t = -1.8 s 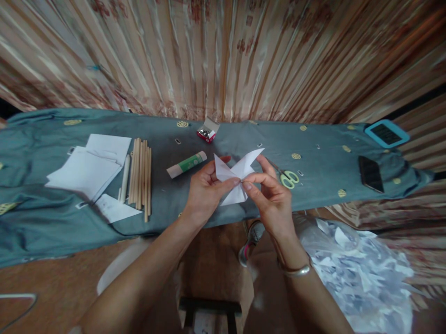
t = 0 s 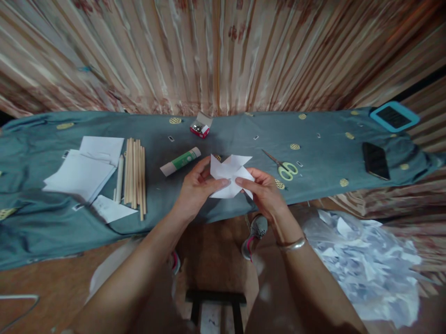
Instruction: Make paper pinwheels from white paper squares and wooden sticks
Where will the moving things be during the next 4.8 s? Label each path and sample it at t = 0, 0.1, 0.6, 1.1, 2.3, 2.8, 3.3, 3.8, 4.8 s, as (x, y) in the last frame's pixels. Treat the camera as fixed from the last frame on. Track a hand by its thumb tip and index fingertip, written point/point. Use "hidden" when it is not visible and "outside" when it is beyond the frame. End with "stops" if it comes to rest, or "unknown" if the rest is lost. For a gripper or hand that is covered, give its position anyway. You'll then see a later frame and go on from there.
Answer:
left hand: (230, 182)/(220, 159) (228, 182)/(217, 154) (231, 184)/(229, 182) (232, 182)/(227, 181) (230, 178)/(226, 177) (237, 177)/(233, 173) (237, 178)/(232, 175) (231, 179)/(229, 178) (238, 184)/(235, 183)
right hand: (236, 180)/(238, 180) (238, 179)/(241, 178) (240, 180)/(239, 180) (236, 181)/(235, 182) (235, 179)/(235, 180) (237, 175)/(237, 174) (233, 177)/(234, 178) (262, 166)/(262, 166) (241, 175)/(243, 180)

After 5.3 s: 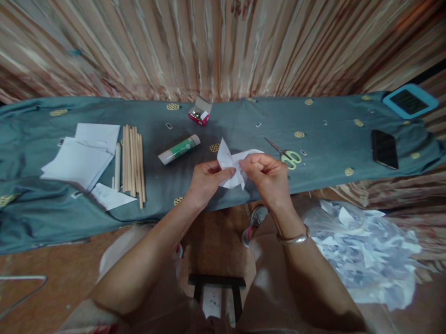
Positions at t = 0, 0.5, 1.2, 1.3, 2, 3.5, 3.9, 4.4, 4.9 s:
white paper pinwheel: (235, 165) (235, 166) (232, 163) (227, 161) (211, 151) (227, 165) stops
left hand: (238, 170)/(235, 170) (238, 171)/(236, 170) (231, 166)/(229, 164) (227, 163)/(225, 161) (211, 153)/(208, 149) (237, 170)/(234, 169) stops
right hand: (240, 162)/(244, 170) (240, 163)/(244, 171) (255, 156)/(255, 161) (264, 152)/(263, 158) (239, 169)/(235, 173) (239, 173)/(238, 176) stops

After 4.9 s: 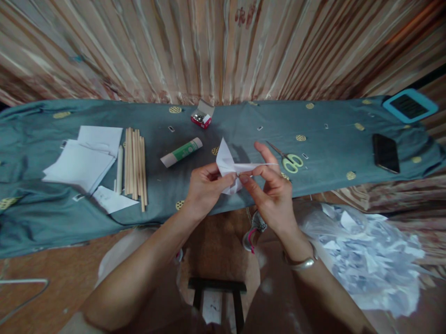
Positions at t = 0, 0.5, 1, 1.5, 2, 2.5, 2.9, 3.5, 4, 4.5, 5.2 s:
white paper pinwheel: (232, 169) (232, 169) (232, 170) (230, 169) (230, 177) (232, 182) (231, 184) (231, 181) (232, 180) stops
metal thumbtack: (238, 175) (238, 175) (237, 175) (236, 174) (236, 181) (236, 186) (235, 186) (233, 182) (234, 180) stops
left hand: (240, 175)/(237, 172) (240, 176)/(238, 173) (241, 177)/(237, 172) (241, 177)/(235, 171) (238, 183)/(234, 177) (240, 189)/(235, 183) (239, 189)/(234, 184) (236, 183)/(232, 179) stops
right hand: (242, 177)/(243, 181) (241, 177)/(242, 182) (241, 176)/(242, 182) (238, 175)/(240, 178) (237, 181)/(237, 169) (236, 187)/(238, 183) (235, 188)/(237, 184) (233, 183)/(236, 180) (233, 182)/(236, 178) (236, 182)/(239, 170) (237, 183)/(239, 173)

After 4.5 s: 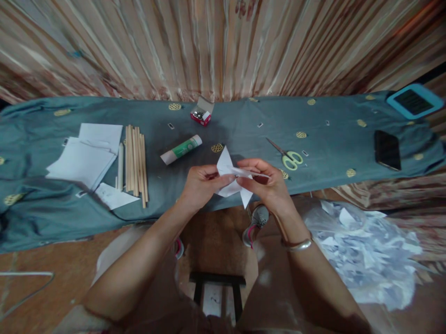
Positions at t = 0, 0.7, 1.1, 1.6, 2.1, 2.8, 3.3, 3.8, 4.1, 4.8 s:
right hand: (235, 180)/(238, 168) (235, 180)/(238, 170) (235, 179)/(237, 171) (236, 179)/(239, 172) (235, 179)/(240, 172) (234, 180)/(239, 172) (235, 176)/(240, 171) (234, 176)/(239, 170) (234, 173)/(238, 168) (238, 168)/(240, 166)

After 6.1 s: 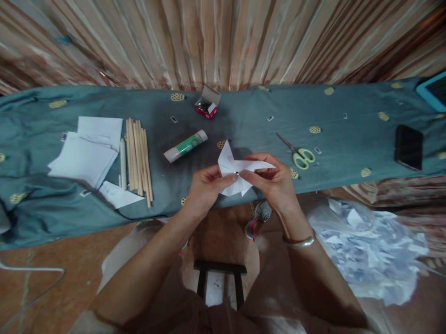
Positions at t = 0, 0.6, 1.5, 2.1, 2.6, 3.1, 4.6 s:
white paper pinwheel: (236, 172) (232, 172) (227, 173) (242, 171) (247, 174) (245, 175) (249, 189)
metal thumbtack: (237, 173) (234, 175) (228, 178) (243, 170) (249, 174) (246, 174) (252, 190)
wooden stick: (149, 164) (149, 164) (149, 164) (149, 164) (149, 164) (146, 170) (181, 165)
left hand: (240, 177)/(236, 174) (239, 179)/(234, 175) (235, 181)/(230, 179) (150, 151)/(155, 149) (146, 154)/(145, 151) (146, 153)/(145, 155) (183, 158)/(181, 160)
right hand: (239, 173)/(245, 161) (233, 174)/(240, 164) (229, 177)/(235, 166) (243, 171)/(252, 179) (247, 173)/(256, 182) (246, 174)/(255, 182) (250, 188)/(254, 177)

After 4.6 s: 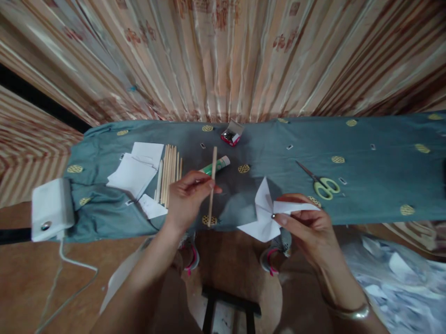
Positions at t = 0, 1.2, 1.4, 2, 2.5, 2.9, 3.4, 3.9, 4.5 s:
white paper pinwheel: (270, 214) (302, 222) (303, 220) (302, 217) (293, 199) (282, 196) (267, 195) (267, 194) (250, 207)
metal thumbtack: (273, 216) hidden hidden hidden (296, 200) (283, 196) (269, 194) (269, 193) (251, 206)
wooden stick: (212, 187) hidden hidden hidden (261, 229) (253, 235) (245, 239) (246, 246) (243, 263)
left hand: (213, 181)/(210, 182) (277, 223)/(272, 228) (274, 222)/(269, 228) (275, 223)/(269, 228) (273, 224)/(271, 224) (268, 227)/(265, 218) (261, 225)/(257, 216) (260, 228)/(255, 216) (250, 241)/(246, 232)
right hand: (272, 214)/(275, 203) (311, 236)/(324, 214) (312, 233)/(324, 213) (315, 232)/(322, 214) (300, 201)/(306, 194) (288, 198)/(290, 191) (270, 196)/(270, 195) (269, 195)/(269, 198) (249, 209)/(256, 196)

